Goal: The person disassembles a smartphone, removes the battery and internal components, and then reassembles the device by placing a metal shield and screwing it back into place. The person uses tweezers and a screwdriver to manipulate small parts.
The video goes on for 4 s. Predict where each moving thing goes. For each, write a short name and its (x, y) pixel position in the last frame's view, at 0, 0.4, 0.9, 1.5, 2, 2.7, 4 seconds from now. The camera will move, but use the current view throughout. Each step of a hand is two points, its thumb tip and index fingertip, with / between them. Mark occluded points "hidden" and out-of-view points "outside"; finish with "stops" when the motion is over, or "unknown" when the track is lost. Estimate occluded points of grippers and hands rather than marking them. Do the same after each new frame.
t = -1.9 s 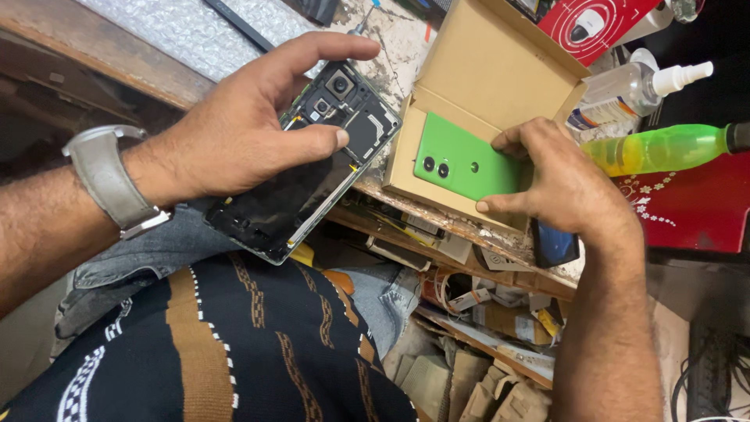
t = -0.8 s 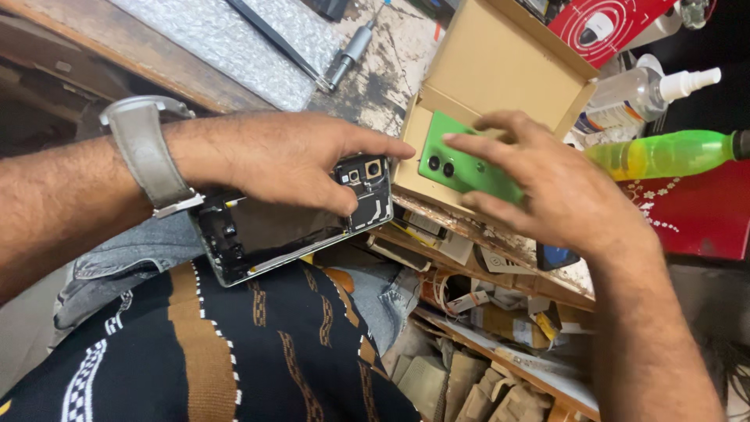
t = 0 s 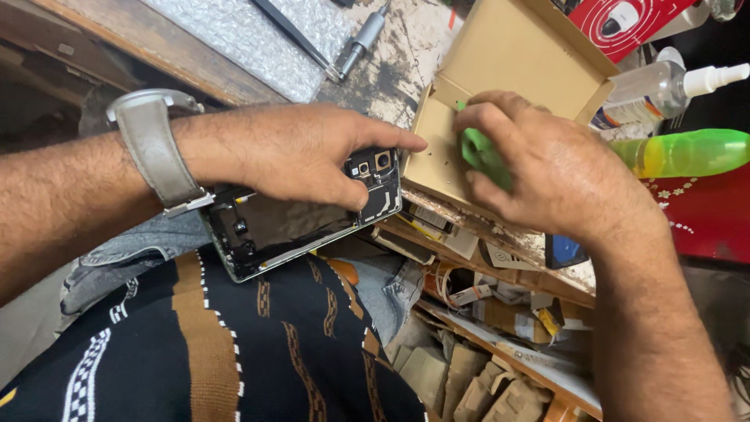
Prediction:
opened smartphone body: (300, 218) (304, 217) (307, 213) (331, 212) (351, 190) (368, 182) (348, 207)
green phone back cover: (485, 152) (496, 118) (517, 106) stops
black motherboard shield plate: (376, 188) (380, 188) (382, 183) (385, 153) (393, 132) (388, 124) (372, 158)
left hand: (367, 206)/(431, 133) (368, 202)/(422, 136) (369, 195)/(430, 127) (370, 184)/(410, 103) (375, 173)/(415, 77) (371, 156)/(394, 69) (345, 198)/(369, 93)
right hand: (473, 177)/(469, 122) (516, 130)/(515, 105) (529, 83)/(542, 51) (564, 130)/(584, 99) (516, 189)/(532, 184) (371, 244)/(411, 188) (399, 211)/(418, 167)

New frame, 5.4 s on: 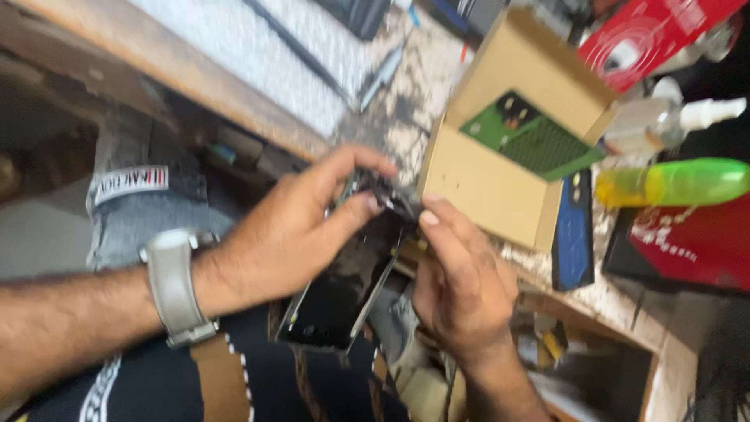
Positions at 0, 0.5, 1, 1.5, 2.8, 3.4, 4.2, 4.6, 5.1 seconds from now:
opened smartphone body: (348, 258) (334, 250) (326, 247) (318, 243) (347, 247) (337, 260) (336, 267) (340, 258) (336, 261)
black motherboard shield plate: (393, 197) (392, 161) (454, 73) (334, 52) stops
silver precision screwdriver: (382, 75) (382, 75) (382, 75) (382, 75) (540, 204) (520, 228) (474, 236) (470, 234) (493, 236)
left hand: (376, 202)/(392, 167) (366, 172)/(379, 158) (366, 188)/(365, 141) (354, 176)/(351, 132) (392, 186)/(396, 150) (393, 200)/(397, 188) (396, 208)/(403, 194) (396, 197)/(399, 195) (385, 198)/(400, 191)
right hand: (435, 232)/(435, 215) (438, 176)/(448, 153) (492, 81)/(510, 56) (430, 37)/(429, 25) (541, 204)/(587, 191) (529, 235)/(582, 237) (479, 248)/(535, 256) (472, 250)/(524, 256) (495, 249)/(553, 257)

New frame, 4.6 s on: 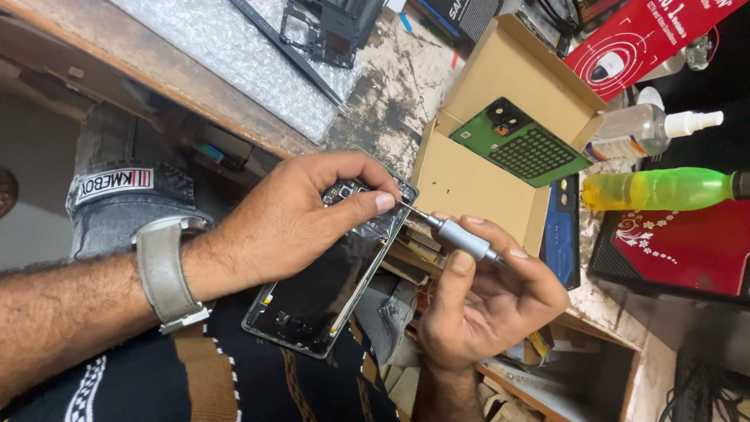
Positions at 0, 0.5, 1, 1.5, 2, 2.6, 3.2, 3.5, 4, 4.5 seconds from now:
opened smartphone body: (332, 260) (328, 263) (326, 263) (324, 264) (322, 265) (316, 266) (314, 273) (316, 277) (310, 261) (308, 216)
silver precision screwdriver: (462, 238) (488, 240) (469, 248) (468, 244) (457, 237) (442, 235) (440, 231) (420, 235) (451, 160) hidden
left hand: (388, 200)/(391, 198) (378, 201)/(392, 194) (369, 200)/(388, 189) (368, 203)/(388, 193) (367, 206)/(388, 194) (365, 208)/(382, 198) (363, 214)/(389, 189) (362, 218)/(391, 182) (345, 202)/(357, 148) (341, 158)/(337, 83)
right hand: (462, 253)/(513, 259) (485, 253)/(540, 260) (466, 256)/(521, 264) (464, 253)/(519, 260) (453, 248)/(500, 251) (445, 262)/(466, 234) (438, 254)/(439, 214) (438, 258)/(433, 223) (436, 171)/(440, 162) (391, 105)/(397, 93)

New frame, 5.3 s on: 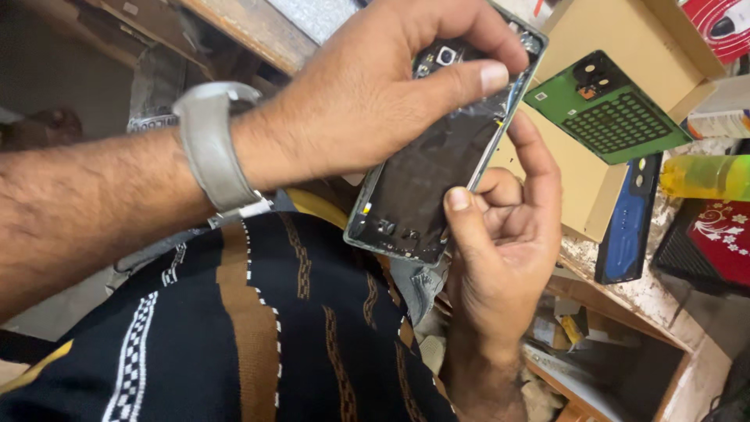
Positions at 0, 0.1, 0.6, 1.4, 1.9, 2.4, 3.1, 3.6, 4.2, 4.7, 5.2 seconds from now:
opened smartphone body: (445, 135) (448, 139) (451, 133) (363, 148) (334, 141) (322, 147) (357, 163) (414, 165) (437, 206) (438, 216) (441, 204)
left hand: (493, 84)/(512, 63) (484, 102)/(516, 66) (474, 118)/(521, 65) (377, 141)/(405, 88) (343, 139)/(365, 90) (332, 139)/(357, 89) (369, 143)/(393, 91) (432, 151)/(464, 98) (469, 205)/(508, 165) (463, 214)/(505, 166) (449, 216)/(492, 172)
right hand: (455, 194)/(518, 123) (461, 194)/(523, 125) (514, 227)/(560, 187) (624, 256)/(584, 208) outside outside outside (676, 168)/(693, 153) (481, 201)/(488, 178) (485, 195)/(494, 191) (498, 192)/(500, 185)

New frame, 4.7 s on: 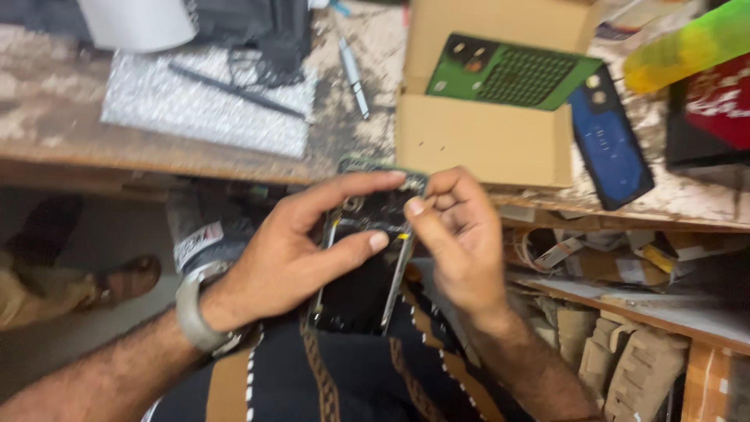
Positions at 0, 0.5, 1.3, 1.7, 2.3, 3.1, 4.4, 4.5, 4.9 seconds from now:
opened smartphone body: (368, 250) (365, 240) (202, 225) (219, 215) (218, 216) (235, 229) (272, 238) stops
black motherboard shield plate: (266, 66) (266, 66) (266, 66) (266, 66) (290, 96) (327, 144) (296, 171) stops
left hand: (375, 244)/(393, 184) (369, 249)/(385, 195) (209, 212)/(185, 150) (225, 202)/(211, 146) (222, 203)/(216, 145) (246, 223)/(168, 122) (280, 234)/(217, 130) (280, 235)/(217, 130) (282, 236)/(224, 131)
right hand: (415, 204)/(421, 196) (420, 197)/(420, 191) (345, 162)/(347, 148) (316, 89)/(305, 51) (283, 49)/(241, 11) (341, 167)/(348, 55) (312, 207)/(318, 131) stops

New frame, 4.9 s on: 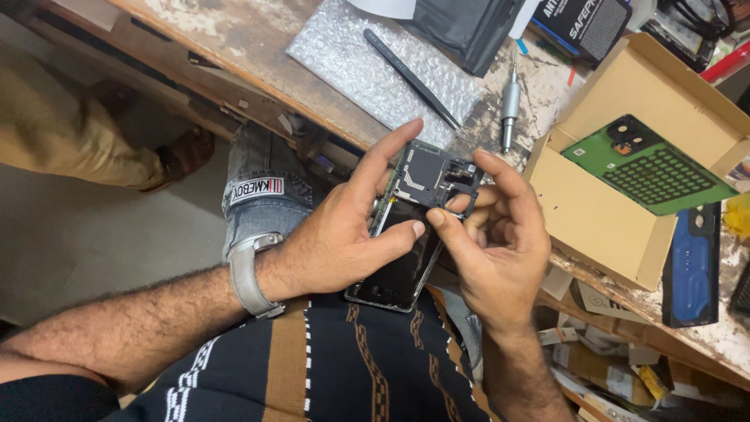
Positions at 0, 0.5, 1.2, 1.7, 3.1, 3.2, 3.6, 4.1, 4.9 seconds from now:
black motherboard shield plate: (437, 179) (530, 262) (428, 381) (466, 213) (423, 191) (423, 192) (428, 190) stops
left hand: (413, 230)/(414, 117) (405, 223)/(401, 111) (402, 220)/(401, 110) (408, 232)/(413, 115) (406, 238)/(413, 124) (406, 238)/(415, 128) (404, 235)/(416, 131) (402, 198)/(414, 135) (403, 203)/(415, 133)
right hand: (436, 215)/(484, 154) (541, 251)/(544, 233) outside/(421, 363) (449, 238)/(471, 175) (423, 225)/(426, 164) (422, 225)/(426, 163) (421, 225)/(430, 163) (424, 208)/(430, 160) (450, 214)/(456, 212)

